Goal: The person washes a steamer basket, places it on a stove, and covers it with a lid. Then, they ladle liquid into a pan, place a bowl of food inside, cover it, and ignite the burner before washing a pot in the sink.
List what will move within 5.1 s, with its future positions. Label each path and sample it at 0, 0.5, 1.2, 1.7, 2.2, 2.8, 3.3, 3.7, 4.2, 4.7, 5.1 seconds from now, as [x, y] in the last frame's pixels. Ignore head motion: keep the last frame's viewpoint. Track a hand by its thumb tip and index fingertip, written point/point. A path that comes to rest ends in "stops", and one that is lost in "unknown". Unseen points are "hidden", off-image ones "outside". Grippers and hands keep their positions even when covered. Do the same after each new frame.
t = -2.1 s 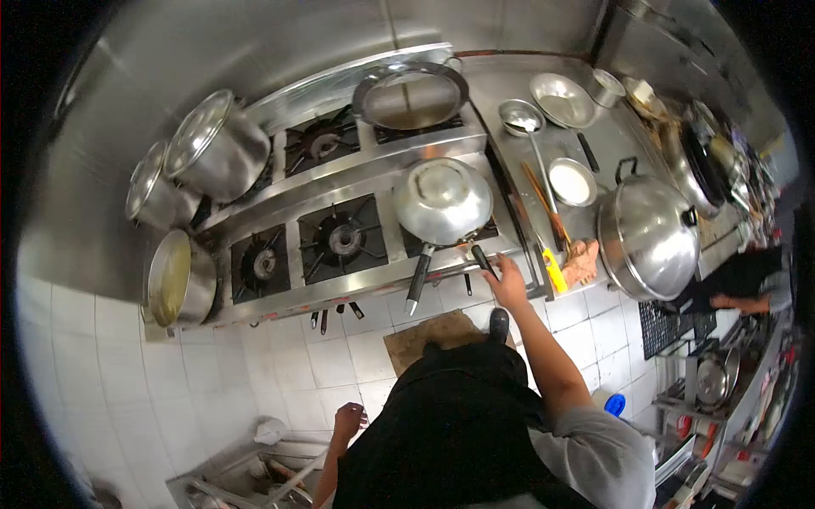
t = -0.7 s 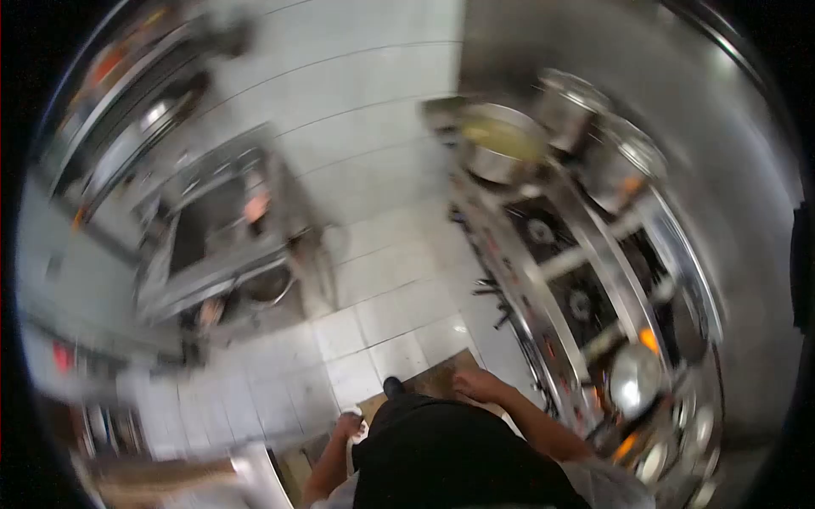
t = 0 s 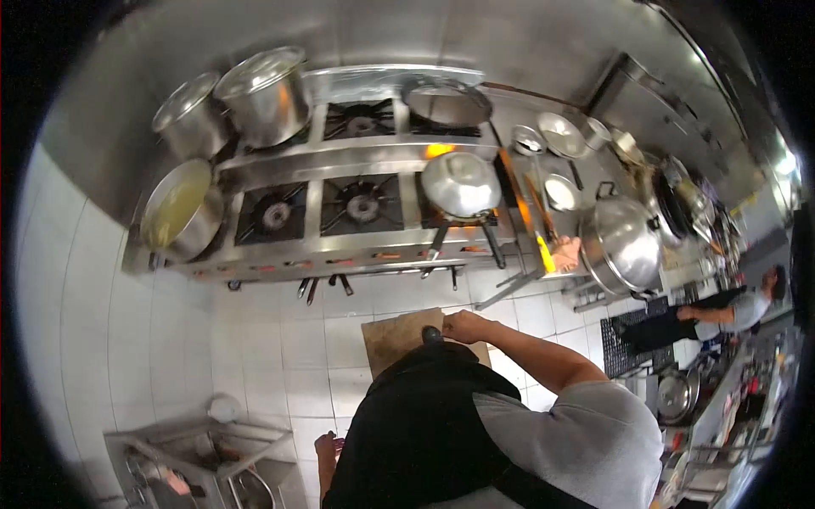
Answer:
upturned silver pan used as a lid: [461, 185] [461, 185] [461, 185] [461, 185] [461, 185] [461, 185] [460, 187] [452, 187] [410, 181] [361, 185] [355, 185]
dark pan with black handle: [462, 199] [462, 199] [462, 199] [462, 199] [462, 199] [462, 199] [462, 199] [462, 199] [413, 195] [365, 198] [358, 196]
yellow-handled gas lighter: [544, 251] [544, 251] [565, 240] [395, 253] [371, 232] [414, 294] [507, 320] [516, 266] [477, 238] [433, 236] [427, 235]
left hand: [340, 433]/[342, 435] [356, 359]/[361, 367] [371, 291]/[361, 284] [351, 272]/[349, 271] [354, 273]/[357, 275] [437, 246]/[430, 248] [451, 243]/[446, 246] [444, 246]/[437, 249] [411, 245]/[406, 252] [365, 249]/[361, 258] [355, 248]/[350, 256]
right hand: [443, 334]/[448, 330] [531, 257]/[532, 256] [561, 252]/[562, 253] [407, 269]/[405, 271] [376, 243]/[379, 248] [418, 306]/[422, 299] [506, 331]/[509, 333] [501, 282]/[513, 276] [468, 254]/[475, 250] [427, 251]/[433, 248] [419, 250]/[424, 246]

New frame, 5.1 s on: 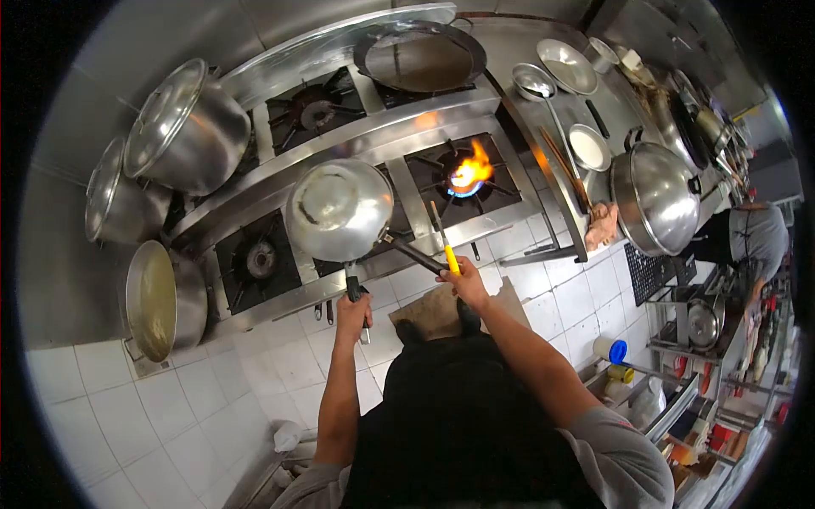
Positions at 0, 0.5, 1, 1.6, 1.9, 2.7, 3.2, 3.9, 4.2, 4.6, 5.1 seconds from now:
yellow-handled gas lighter: [448, 251] [482, 277] [562, 366] [593, 247] [586, 223] [600, 287] hidden hidden hidden hidden hidden
left hand: [369, 295]/[366, 308] [348, 287]/[357, 301] [458, 301]/[449, 276] [483, 279]/[469, 265] [444, 359]/[433, 360] [454, 463]/[456, 463] [425, 470]/[430, 466] [291, 471]/[298, 464] [200, 451]/[205, 443] [126, 376]/[135, 370] [124, 344]/[131, 343]
right hand: [443, 272]/[447, 261] [479, 297]/[481, 287] [563, 373]/[567, 372] [595, 259]/[601, 250] [592, 225]/[599, 215] [466, 383]/[458, 374] [410, 403]/[406, 396] [226, 355]/[230, 349] [178, 299]/[185, 296] [161, 247]/[167, 239] [180, 224]/[186, 228]

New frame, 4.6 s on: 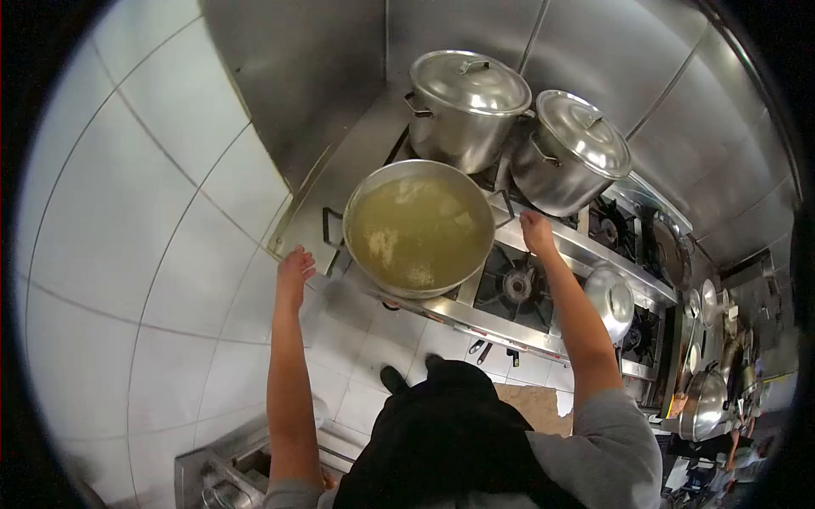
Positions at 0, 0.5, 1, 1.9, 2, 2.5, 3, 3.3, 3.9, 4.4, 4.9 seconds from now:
wide two-handled metal pot: [419, 229] [420, 227] [419, 227] [423, 251] [422, 256] [380, 343] outside outside outside outside outside
left hand: [296, 246]/[308, 251] [321, 214]/[329, 221] [324, 219]/[331, 225] [337, 279]/[346, 289] [333, 289]/[345, 299] [308, 435]/[327, 439] outside outside outside outside unknown
right hand: [522, 216]/[522, 213] [506, 203]/[506, 212] [503, 205]/[505, 213] [493, 189]/[494, 198] [487, 190]/[489, 198] [421, 221]/[426, 225] [260, 415]/[270, 413] outside outside outside outside

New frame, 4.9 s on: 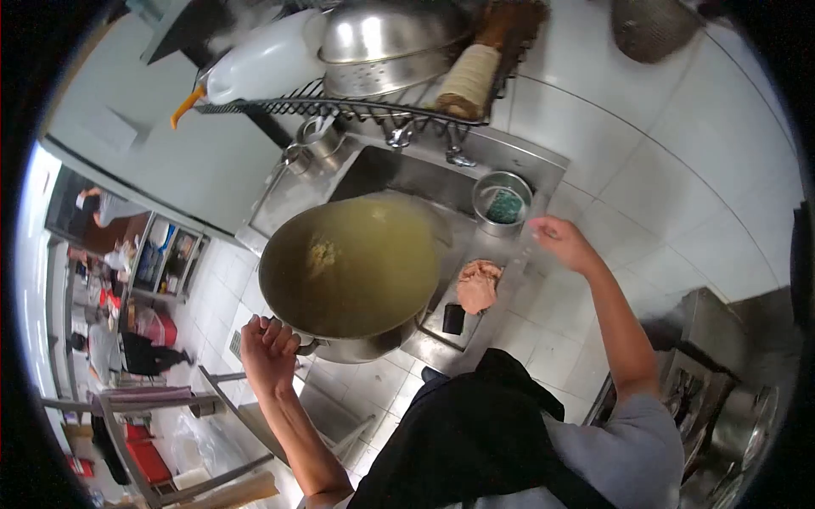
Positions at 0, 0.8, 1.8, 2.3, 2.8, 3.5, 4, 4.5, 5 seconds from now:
wide two-handled metal pot: [352, 274] [401, 269] [453, 228] [462, 215] [449, 206] [351, 220] [258, 222] [241, 207] [253, 206]
pink dishcloth: [478, 286] [478, 286] [478, 286] [478, 286] [478, 286] [474, 290] [497, 244] [511, 202] [513, 202]
left hand: [255, 317]/[261, 328] [310, 225]/[312, 243] [473, 170]/[463, 195] [554, 196]/[526, 214] [549, 215]/[514, 223] [287, 198]/[294, 217] [196, 210]/[200, 225] [192, 216]/[199, 226] [190, 223]/[196, 233]
right hand: [535, 235]/[530, 224] [599, 315]/[598, 308] [575, 294]/[571, 286] [574, 279]/[571, 267] [503, 210]/[499, 197] [472, 298]/[464, 281] [490, 247]/[494, 229] [493, 201]/[486, 189] [501, 202]/[502, 197]

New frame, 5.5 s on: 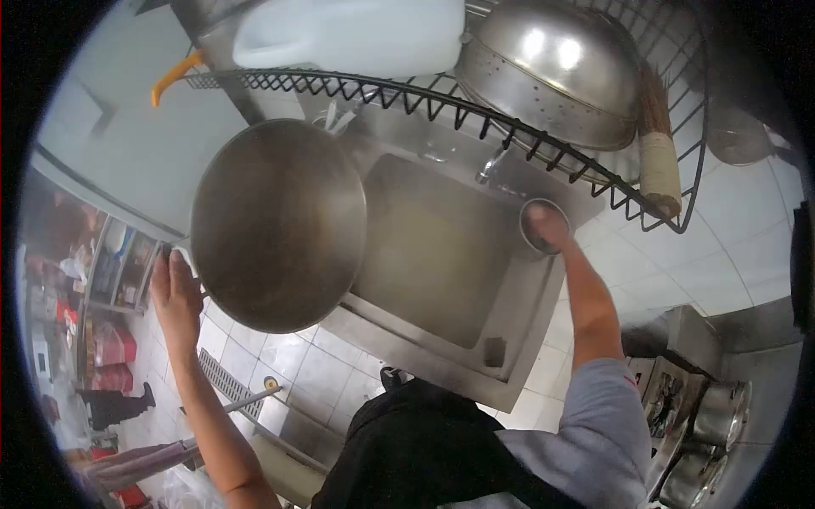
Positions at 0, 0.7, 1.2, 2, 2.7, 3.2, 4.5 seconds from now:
wide two-handled metal pot: [279, 225] [246, 255] [226, 248] [222, 245] [249, 228] [236, 254] [198, 239]
pink dishcloth: [540, 224] [321, 283] [281, 293] [225, 314] [261, 313] [281, 312] [276, 263]
left hand: [177, 253]/[184, 244] [185, 267]/[191, 285] [191, 275]/[198, 295] [189, 262]/[199, 286] [288, 276]/[276, 283] [186, 227]/[187, 246] [174, 228]/[177, 257]
right hand: [533, 217]/[529, 218] [346, 269]/[343, 257] [274, 272]/[275, 252] [216, 279]/[223, 272] [270, 274]/[266, 267] [271, 311]/[267, 305] [292, 261]/[281, 253]

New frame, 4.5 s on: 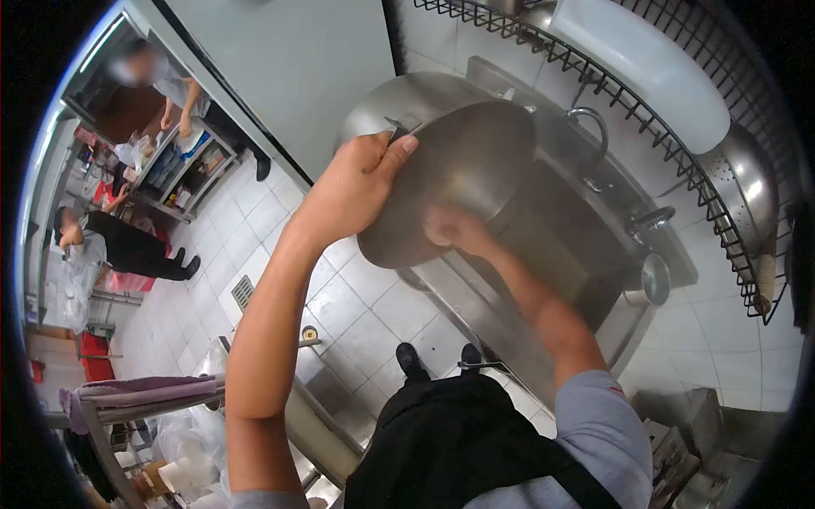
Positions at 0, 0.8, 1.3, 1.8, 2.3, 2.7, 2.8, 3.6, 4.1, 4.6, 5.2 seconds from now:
wide two-handled metal pot: [439, 168] [425, 162] [428, 165] [436, 162] [451, 163] [451, 164] [457, 164] [451, 159] [460, 165] [487, 179] [462, 196]
pink dishcloth: [441, 225] [437, 227] [434, 228] [415, 243] [403, 250] [424, 239] [392, 249] [413, 233] [438, 233] [392, 258] [406, 245]
left hand: [411, 138]/[382, 174] [398, 138]/[372, 177] [406, 145]/[375, 184] [414, 150]/[379, 185] [426, 165]/[394, 204] [414, 158]/[386, 198] [427, 159]/[395, 196] [396, 127]/[381, 171] [421, 105]/[392, 141] [536, 90]/[507, 83] [392, 125]/[391, 91]
right hand: [439, 227]/[429, 215] [434, 242]/[431, 237] [435, 246]/[430, 241] [405, 256]/[398, 243] [402, 250]/[400, 244] [412, 241]/[409, 227] [380, 255]/[374, 241] [399, 235]/[397, 223] [413, 239]/[413, 227] [373, 260]/[376, 230] [396, 260]/[402, 222]

